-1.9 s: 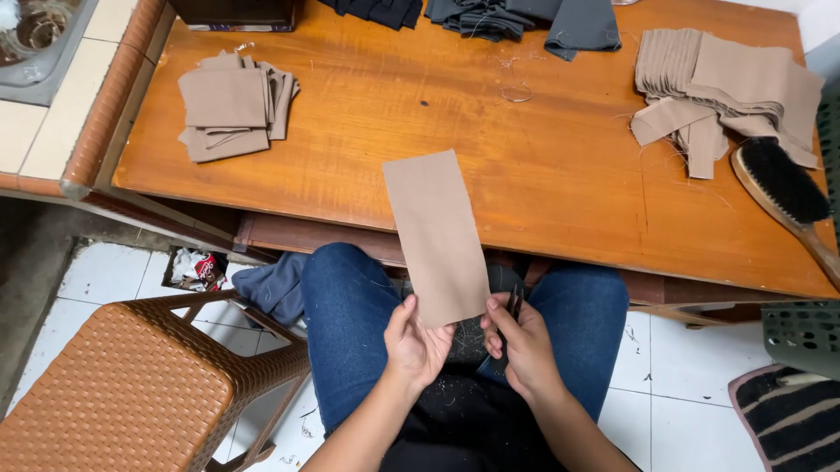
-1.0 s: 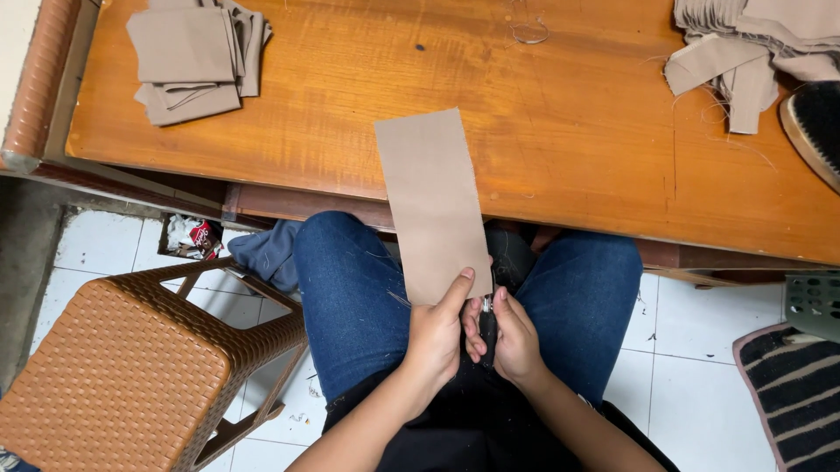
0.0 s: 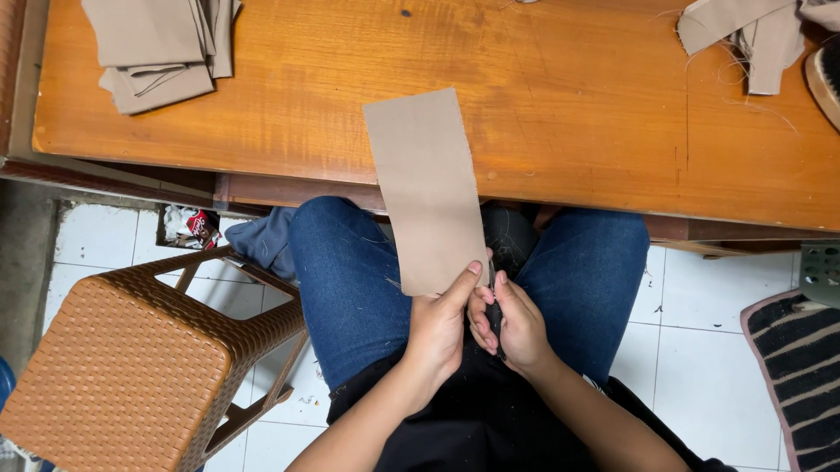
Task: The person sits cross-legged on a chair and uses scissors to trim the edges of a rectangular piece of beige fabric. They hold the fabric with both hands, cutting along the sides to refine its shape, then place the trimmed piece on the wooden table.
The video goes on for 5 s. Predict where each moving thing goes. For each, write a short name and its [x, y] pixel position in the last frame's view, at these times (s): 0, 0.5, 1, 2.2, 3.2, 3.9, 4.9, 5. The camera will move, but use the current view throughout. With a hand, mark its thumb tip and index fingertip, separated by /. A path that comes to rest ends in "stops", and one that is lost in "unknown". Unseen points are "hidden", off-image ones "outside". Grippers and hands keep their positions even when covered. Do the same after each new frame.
left hand: [478, 258]/[487, 256] [473, 259]/[485, 251] [476, 259]/[476, 246] [478, 262]/[488, 269] [478, 260]/[487, 253] [477, 261]/[483, 254] [480, 261]/[487, 288] [481, 260]/[488, 288]

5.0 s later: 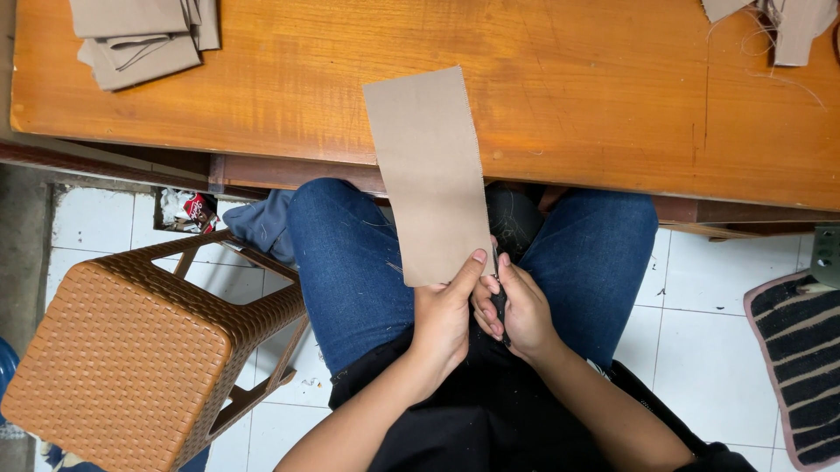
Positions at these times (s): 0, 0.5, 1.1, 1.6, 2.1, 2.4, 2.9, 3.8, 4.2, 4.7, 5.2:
left hand: [487, 243]/[494, 272] [487, 243]/[495, 279] [484, 245]/[494, 278] [479, 247]/[489, 280] [476, 251]/[486, 282] [475, 253]/[483, 286] [479, 255]/[486, 287] [484, 257]/[489, 283] [483, 257]/[489, 284] [481, 256]/[492, 288] [481, 259]/[491, 296]
right hand: [503, 253]/[493, 292] [502, 253]/[491, 291] [502, 253]/[491, 290] [502, 254]/[492, 290] [502, 252]/[491, 288] [506, 253]/[483, 289] [504, 257]/[481, 285] stops

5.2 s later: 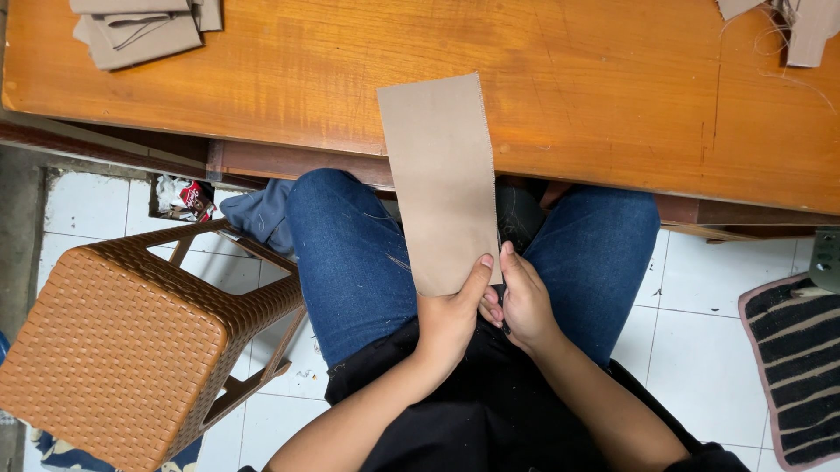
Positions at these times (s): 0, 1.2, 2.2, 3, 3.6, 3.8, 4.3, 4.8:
left hand: [486, 255]/[494, 292] [490, 255]/[497, 296] [492, 259]/[496, 299] [495, 266]/[497, 287] stops

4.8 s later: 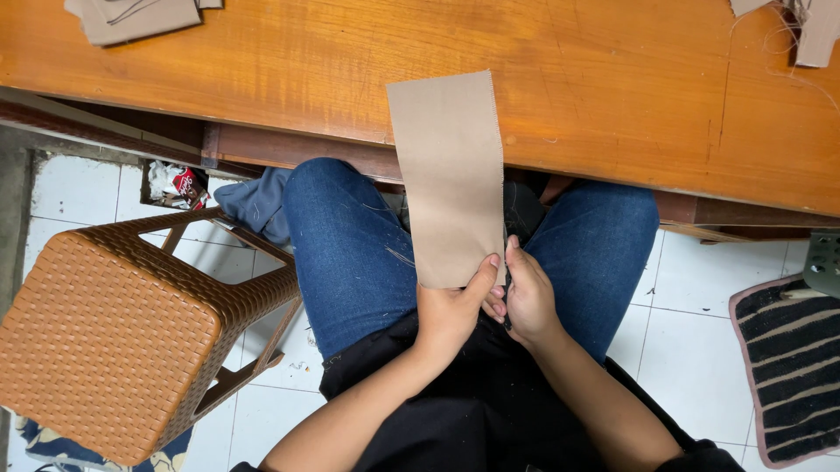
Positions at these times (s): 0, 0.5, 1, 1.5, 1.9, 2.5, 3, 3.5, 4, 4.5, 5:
left hand: [502, 260]/[500, 275] [503, 262]/[501, 275] [500, 264]/[502, 277] [501, 265]/[502, 280] [506, 267]/[500, 275] [507, 270]/[501, 277] [507, 274]/[496, 267] [507, 282]/[492, 267] [501, 278]/[488, 262] [509, 272]/[495, 253] [503, 274]/[499, 272]
right hand: [510, 241]/[490, 278] [511, 240]/[489, 277] [514, 240]/[493, 281] [513, 241]/[490, 277] [513, 239]/[488, 276] [515, 236]/[495, 282] [515, 235]/[488, 269] [516, 236]/[493, 267] [513, 231]/[492, 267] [524, 229]/[510, 269] [512, 231]/[495, 269]

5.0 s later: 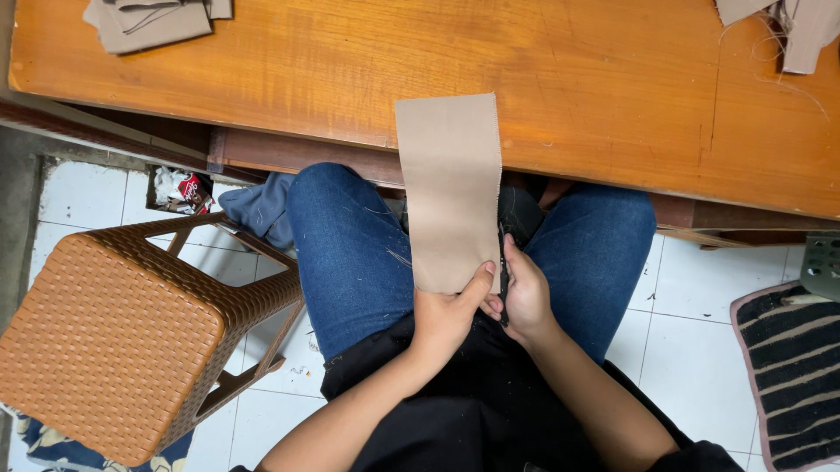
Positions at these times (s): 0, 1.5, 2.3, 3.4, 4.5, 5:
left hand: [501, 273]/[498, 271] [495, 269]/[501, 283] [504, 278]/[497, 273] [510, 273]/[505, 275] [498, 275]/[481, 257] [498, 274]/[481, 254]
right hand: [510, 232]/[494, 269] [514, 229]/[493, 266] [514, 233]/[492, 269] [521, 228]/[501, 267] [520, 219]/[498, 261] [520, 215]/[497, 257]

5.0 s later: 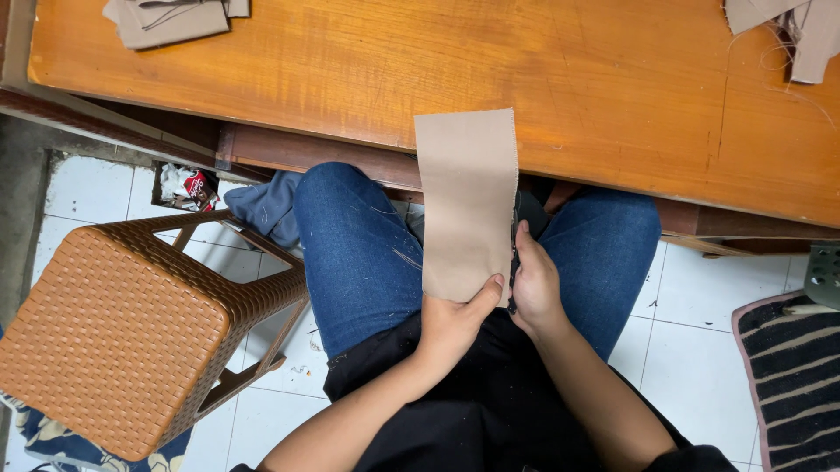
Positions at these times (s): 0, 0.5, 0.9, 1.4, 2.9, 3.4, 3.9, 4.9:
rectangular beige fabric piece: [469, 207] [468, 208] [469, 207] [471, 205] [470, 209] [470, 210] [477, 247] [547, 378]
small black scissors: [514, 257] [513, 257] [516, 255] [516, 255] [515, 253] [521, 249] [535, 271] [587, 346]
left hand: [506, 273]/[489, 253] [505, 271]/[491, 250] [508, 271]/[492, 253] [510, 274]/[493, 256] [509, 276]/[494, 258] [513, 280]/[493, 257] [443, 236]/[477, 227] [563, 376]/[554, 319]
right hand: [528, 216]/[505, 256] [529, 214]/[490, 234] [530, 212]/[495, 232] [529, 211]/[493, 235] [531, 207]/[495, 230] [514, 224]/[496, 237] [507, 269]/[493, 235] [603, 323]/[533, 306]

